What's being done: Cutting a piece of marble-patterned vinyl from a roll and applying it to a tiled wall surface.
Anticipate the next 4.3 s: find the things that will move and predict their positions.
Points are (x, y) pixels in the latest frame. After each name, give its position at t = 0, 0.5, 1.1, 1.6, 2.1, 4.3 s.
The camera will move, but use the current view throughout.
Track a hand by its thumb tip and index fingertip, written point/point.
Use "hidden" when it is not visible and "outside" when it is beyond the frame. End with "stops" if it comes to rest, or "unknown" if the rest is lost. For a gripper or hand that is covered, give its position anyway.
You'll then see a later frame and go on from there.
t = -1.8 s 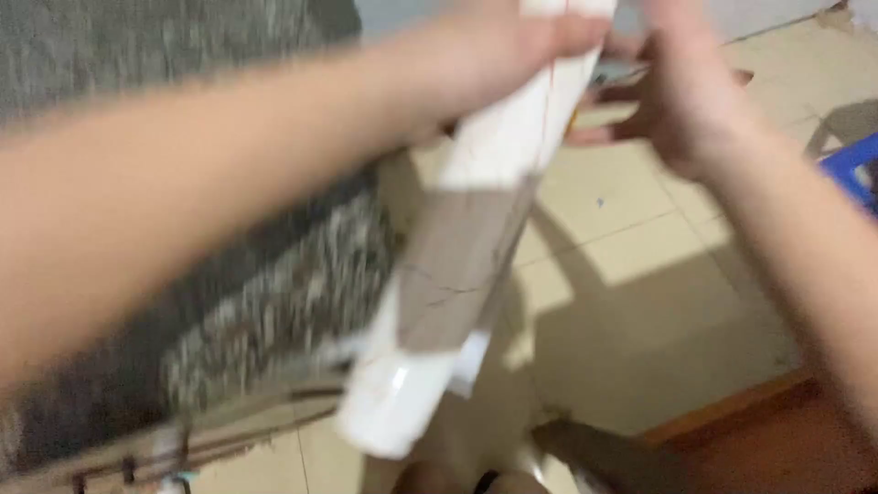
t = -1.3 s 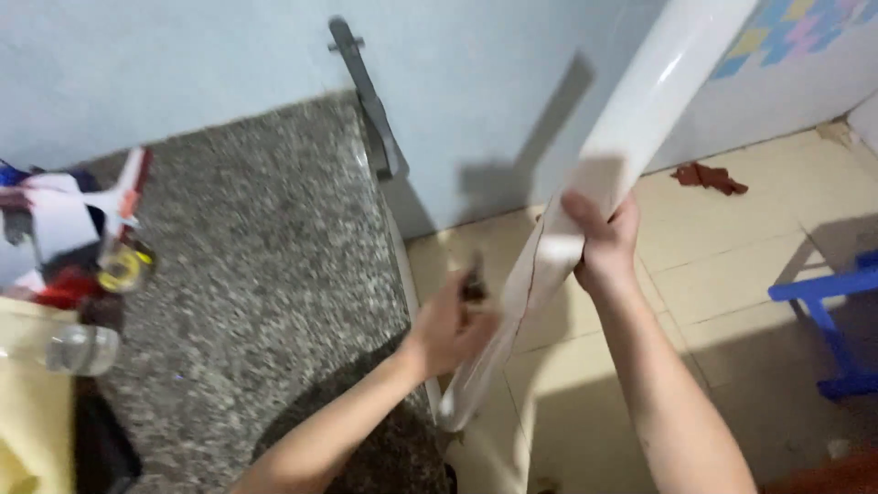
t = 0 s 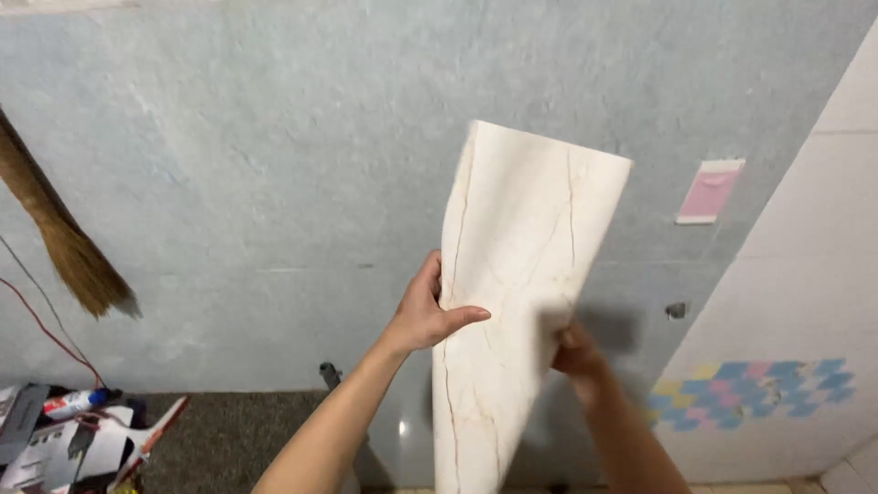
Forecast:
marble-patterned vinyl sheet: (510, 302) (487, 159) (492, 109) (496, 98) (495, 94) (502, 133)
left hand: (486, 311)/(462, 260) (435, 141)/(391, 113) (479, 67)/(484, 29) (490, 62)/(485, 7) (478, 25)/outside (455, 53)/(431, 44)
right hand: (552, 328)/(538, 310) (549, 150)/(587, 142) (514, 86)/(496, 46) (508, 64)/(532, 12) (492, 57)/outside (438, 234)/(428, 209)

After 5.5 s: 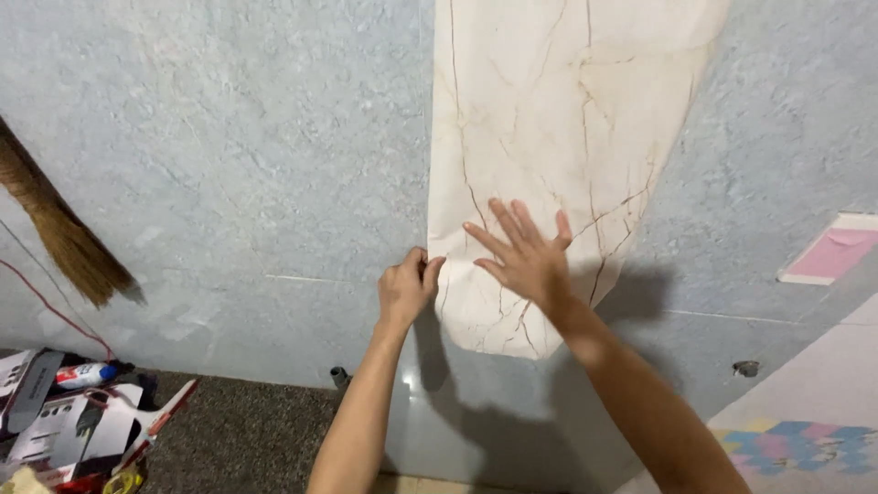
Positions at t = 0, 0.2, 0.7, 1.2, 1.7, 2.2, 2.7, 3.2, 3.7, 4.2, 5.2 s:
marble-patterned vinyl sheet: (549, 137) (553, 141) (548, 143) (557, 109) (567, 126) (575, 123) (565, 132) (550, 134) (520, 154) (544, 246) (560, 145)
left hand: (444, 265)/(429, 274) (455, 286)/(436, 292) (448, 300)/(427, 314) (477, 255)/(467, 232) (567, 68)/outside (568, 69)/outside (570, 68)/outside (567, 66)/outside (473, 119)/(429, 61) (548, 158)/(536, 146) (449, 74)/(447, 84)
right hand: (474, 257)/(468, 221) (477, 257)/(474, 210) (528, 175)/(568, 91) (560, 92)/(588, 12) (666, 47)/outside (709, 54)/(755, 32) (584, 281)/(609, 272) (561, 311)/(593, 301) (688, 283)/(702, 294) (613, 135)/(657, 88) (613, 81)/outside

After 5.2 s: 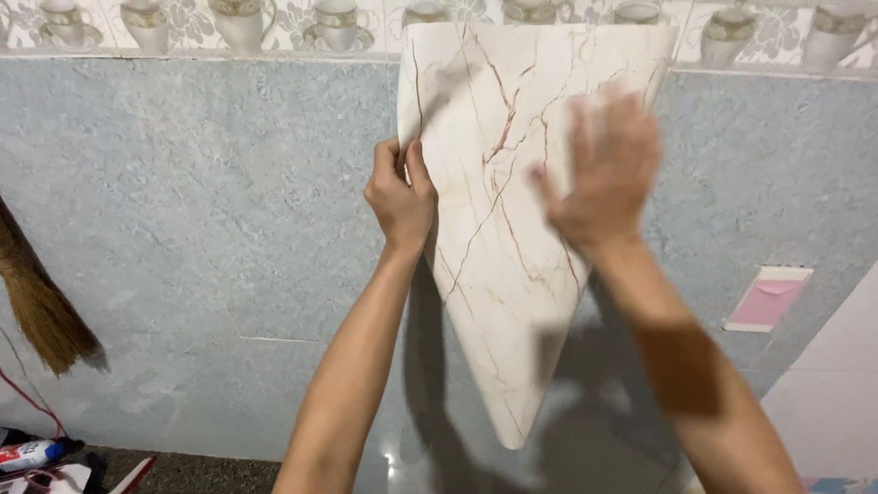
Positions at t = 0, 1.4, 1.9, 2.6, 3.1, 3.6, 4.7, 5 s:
marble-patterned vinyl sheet: (510, 206) (518, 181) (324, 191) (273, 179) (282, 171) (294, 193) (303, 217) (310, 214)
left hand: (412, 148)/(411, 156) (487, 116)/(456, 38) (288, 132)/(252, 51) (227, 119)/(190, 37) (239, 125)/(207, 54) (327, 337)/(350, 306) (251, 322)/(235, 318) (257, 343)/(234, 323)
right hand: (550, 154)/(597, 93) (485, 156)/(531, 71) (314, 155)/(328, 77) (318, 153)/(336, 75) (303, 160)/(321, 68) (305, 169)/(307, 114) (268, 254)/(249, 190) (270, 255)/(249, 193)

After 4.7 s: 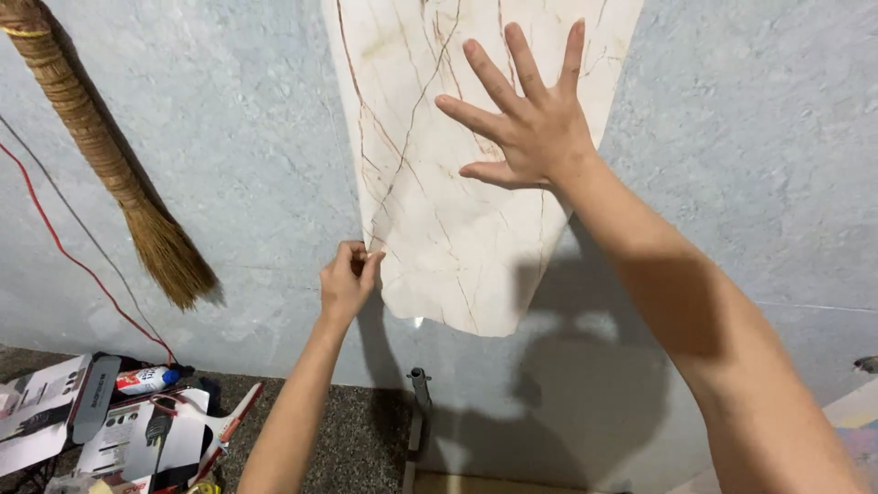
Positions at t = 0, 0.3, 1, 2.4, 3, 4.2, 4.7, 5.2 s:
marble-patterned vinyl sheet: (460, 137) (463, 133) (530, 205) outside outside outside outside outside
left hand: (380, 257)/(362, 254) (383, 280)/(355, 258) (485, 131)/(465, 107) outside outside outside outside outside
right hand: (453, 180)/(435, 98) (452, 182)/(434, 101) (548, 220)/(621, 153) (470, 462)/(472, 437) outside outside outside outside

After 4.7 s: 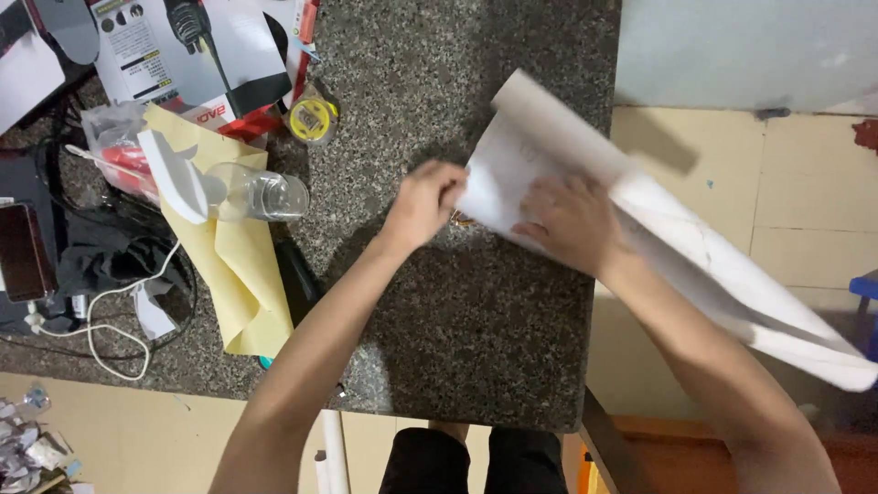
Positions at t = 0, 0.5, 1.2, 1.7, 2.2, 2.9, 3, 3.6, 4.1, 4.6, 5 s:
marble-patterned vinyl sheet: (652, 233) (629, 176) (603, 175) (588, 174) (589, 182) (592, 185) (593, 186) (596, 183) (589, 182) (589, 230) (573, 258)
orange-handled scissors: (462, 217) (429, 191) (423, 270) (433, 260) (428, 260) (431, 251) (430, 253) (438, 241) (422, 249) (392, 234) (359, 232)
left hand: (453, 181)/(462, 174) (420, 229)/(414, 207) (437, 291)/(431, 291) (446, 279)/(426, 293) (440, 282)/(428, 288) (433, 278)/(430, 282) (434, 279)/(434, 277) (442, 272)/(442, 268) (415, 285)/(418, 271) (369, 275)/(381, 225) (351, 266)/(359, 241)
right hand: (508, 228)/(521, 211) (508, 223)/(517, 116) (502, 230)/(512, 138) (498, 230)/(514, 133) (497, 233)/(513, 135) (497, 234)/(515, 135) (497, 233)/(514, 134) (497, 234)/(515, 134) (561, 90)/(639, 60) (625, 94)/(663, 118) (576, 163)/(576, 140)

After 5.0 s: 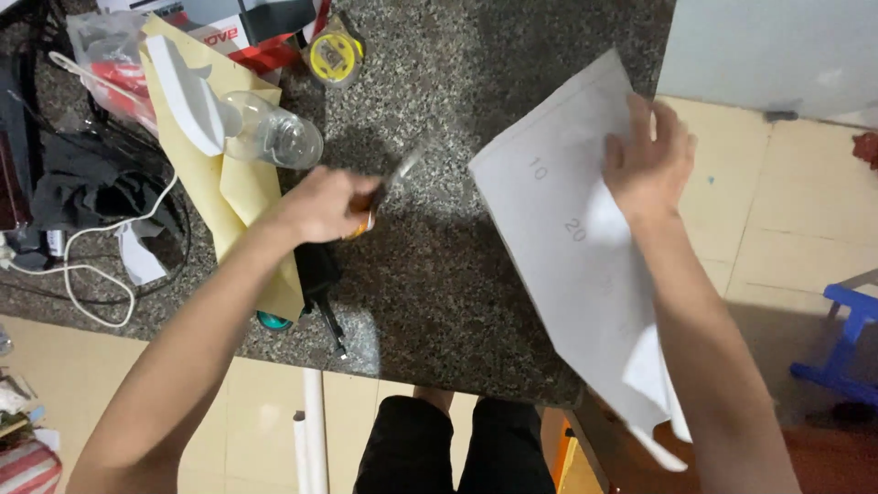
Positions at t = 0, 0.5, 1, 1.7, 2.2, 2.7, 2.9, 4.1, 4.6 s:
marble-patterned vinyl sheet: (597, 240) (615, 246) (597, 203) (605, 230) stops
orange-handled scissors: (380, 192) (393, 246) (417, 278) (419, 292) (421, 298) stops
left hand: (370, 228)/(379, 201) (409, 275)/(402, 270) (420, 305)/(413, 310) (428, 321)/(426, 316) (431, 324)/(431, 327) (433, 330)/(432, 326) (431, 329)/(429, 328) (436, 325)/(433, 324) (433, 323)/(431, 321)
right hand: (614, 141)/(618, 117) (448, 226)/(512, 147) (443, 263)/(465, 166) (440, 259)/(464, 191) (437, 264)/(464, 193) (434, 267)/(463, 194) stops

